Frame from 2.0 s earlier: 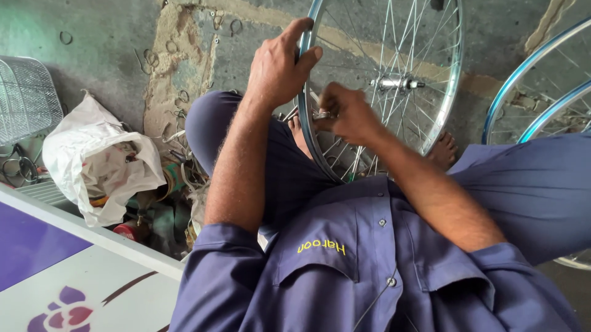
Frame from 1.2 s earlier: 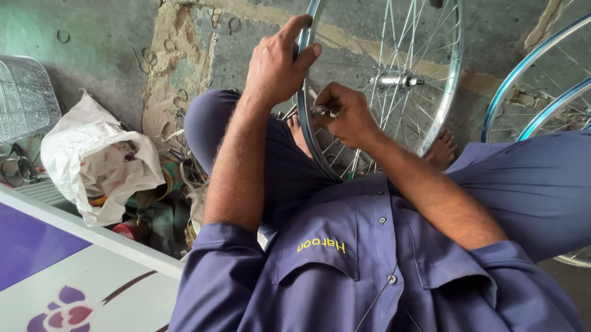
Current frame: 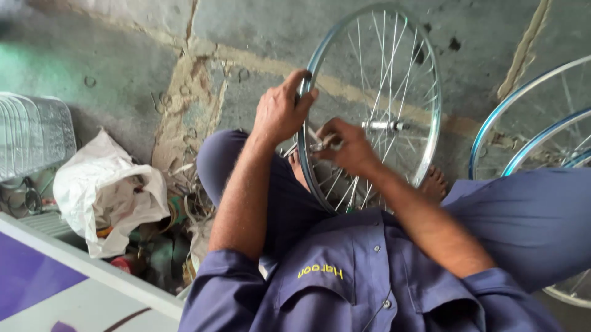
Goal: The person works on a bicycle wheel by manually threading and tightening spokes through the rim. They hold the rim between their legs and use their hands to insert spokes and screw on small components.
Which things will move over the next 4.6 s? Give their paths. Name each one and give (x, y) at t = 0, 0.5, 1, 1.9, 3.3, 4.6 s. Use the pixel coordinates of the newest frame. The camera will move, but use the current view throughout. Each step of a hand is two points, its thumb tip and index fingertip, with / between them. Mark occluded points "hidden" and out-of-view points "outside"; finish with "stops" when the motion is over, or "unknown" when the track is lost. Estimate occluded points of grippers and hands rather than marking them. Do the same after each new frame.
silver and blue spoked bicycle wheel: (377, 124) (381, 125) (382, 125) (381, 127) (378, 127) (371, 136)
small round metal spoke wrench: (319, 146) (319, 146) (317, 145) (321, 146) (318, 148) (314, 168)
left hand: (314, 92)/(306, 73) (310, 77)/(308, 73) (311, 76)/(308, 71) (311, 80)/(309, 73) (320, 95)/(310, 75) (319, 87)/(306, 69)
right hand: (313, 154)/(316, 140) (313, 155)/(314, 139) (316, 153)/(320, 139) (317, 155)/(317, 137) (317, 156)/(323, 144) (314, 183)/(319, 172)

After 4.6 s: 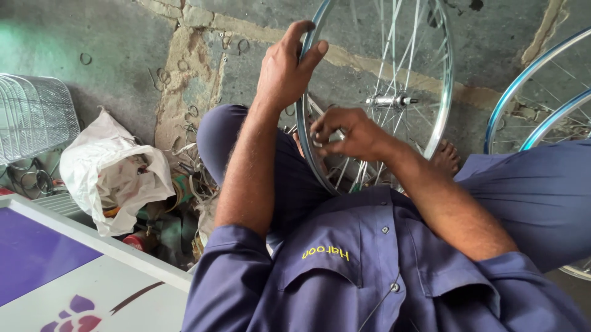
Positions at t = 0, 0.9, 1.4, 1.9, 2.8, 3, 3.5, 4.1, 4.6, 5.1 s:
silver and blue spoked bicycle wheel: (382, 101) (388, 88) (392, 86) (389, 88) (391, 88) (392, 86) (391, 88) (385, 92) (388, 93) (390, 93)
small round metal spoke wrench: (319, 137) (322, 127) (326, 125) (328, 124) (329, 124) (325, 122) (327, 125) (320, 128) (334, 112) (328, 118)
left hand: (324, 45)/(309, 24) (319, 59)/(309, 27) (320, 57)/(309, 25) (321, 56)/(310, 24) (324, 55)/(313, 23) (322, 55)/(313, 23) (324, 56)/(314, 25) (323, 45)/(311, 18) (318, 59)/(309, 32) (326, 57)/(317, 29)
right hand: (319, 154)/(325, 142) (321, 134)/(322, 121) (317, 135)/(318, 120) (325, 137)/(322, 119) (319, 135)/(326, 119) (323, 132)/(320, 116) (323, 137)/(315, 120) (319, 134)/(318, 129) (332, 123)/(332, 111) (318, 128)/(324, 114)

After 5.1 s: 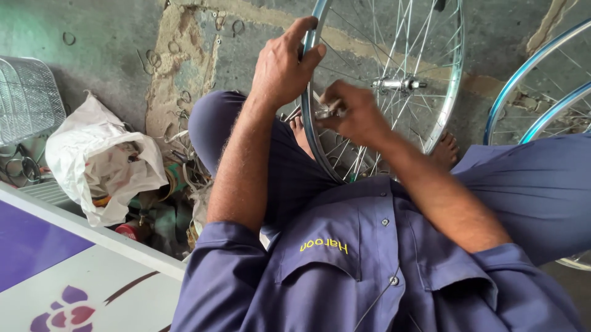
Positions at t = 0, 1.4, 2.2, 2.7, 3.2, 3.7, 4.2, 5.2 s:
small round metal spoke wrench: (325, 111) (326, 116) (322, 112) (323, 114) (321, 111) (323, 110) (317, 124) (317, 109)
left hand: (322, 47)/(312, 17) (323, 47)/(314, 18) (321, 47)/(312, 18) (320, 50)/(312, 21) (319, 49)/(310, 19) (319, 50)/(310, 21) (316, 42)/(303, 13) (312, 31)/(306, 12)
right hand: (314, 121)/(320, 106) (315, 124)/(324, 110) (314, 124)/(316, 103) (314, 124)/(318, 102) (315, 122)/(320, 105) (316, 122)/(322, 106) (319, 136)/(323, 124) (310, 123)/(312, 102)

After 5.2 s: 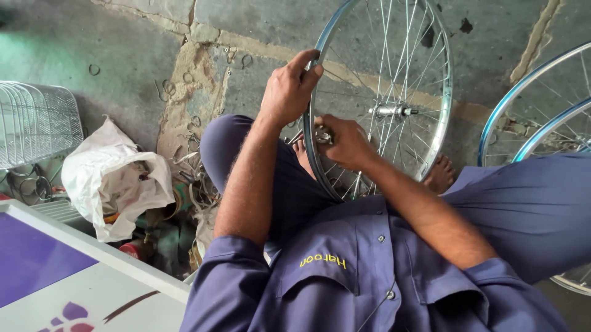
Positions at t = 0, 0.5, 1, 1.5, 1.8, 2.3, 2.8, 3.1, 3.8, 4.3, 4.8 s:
small round metal spoke wrench: (322, 136) (320, 136) (322, 138) (323, 140) (324, 140) (324, 139) (324, 144) (323, 141) (322, 141) (320, 139) (322, 157)
right hand: (315, 148)/(317, 129) (322, 147)/(321, 132) (316, 150)/(318, 132) (320, 152)/(318, 134) (318, 151)/(321, 134) (319, 148)/(323, 138) (318, 153)/(316, 139) (320, 150)/(321, 140) (322, 151)/(313, 135) (320, 138)/(315, 134) (323, 162)/(322, 157)

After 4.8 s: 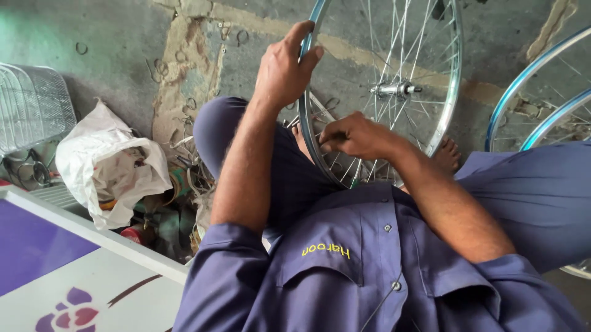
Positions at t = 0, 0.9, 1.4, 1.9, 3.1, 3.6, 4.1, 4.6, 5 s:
small round metal spoke wrench: (323, 142) (323, 120) (329, 123) (323, 121) (322, 126) (322, 122) (320, 122) (324, 119) (322, 143)
left hand: (318, 49)/(309, 24) (324, 57)/(311, 46) (321, 60)/(311, 32) (315, 41)/(313, 34) (323, 46)/(316, 40) (324, 45)/(316, 38) (322, 45)/(314, 38) (323, 45)/(314, 36) (317, 46)/(306, 24)
right hand: (325, 147)/(323, 141) (320, 134)/(321, 115) (322, 135)/(325, 119) (317, 134)/(318, 115) (320, 134)/(325, 119) (318, 136)/(320, 116) (319, 135)/(314, 113) (317, 129)/(321, 114) (321, 152)/(319, 145)

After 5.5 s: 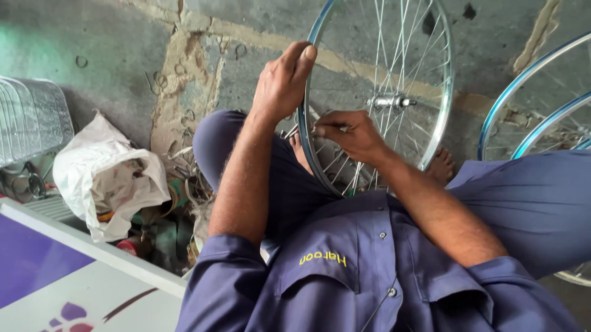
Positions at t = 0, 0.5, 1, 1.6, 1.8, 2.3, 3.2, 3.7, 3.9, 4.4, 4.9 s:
silver and blue spoked bicycle wheel: (382, 101) (383, 101) (383, 103) (392, 98) (393, 103) (389, 106) (386, 104) (388, 98) (389, 101) (393, 101) (395, 100)
small round metal spoke wrench: (317, 130) (323, 133) (321, 134) (318, 127) (318, 133) (321, 136) (319, 135) (334, 87) (324, 85) (323, 90) (328, 86)
left hand: (311, 51)/(308, 46) (309, 47)/(307, 47) (309, 47)/(306, 44) (310, 44)/(309, 46) (314, 46)/(312, 48) (315, 49)/(315, 51) (314, 50)/(312, 49) (319, 50)/(314, 44) (317, 49)/(315, 46) (319, 51)/(315, 46) (331, 50)/(312, 34)
right hand: (320, 133)/(316, 128) (321, 145)/(316, 129) (315, 142)/(318, 126) (319, 139)/(318, 123) (311, 144)/(313, 125) (312, 149)/(310, 126) (319, 143)/(320, 133) (332, 95)/(334, 82) (329, 86)/(323, 80) (317, 107)/(321, 80) (329, 88)/(330, 79)

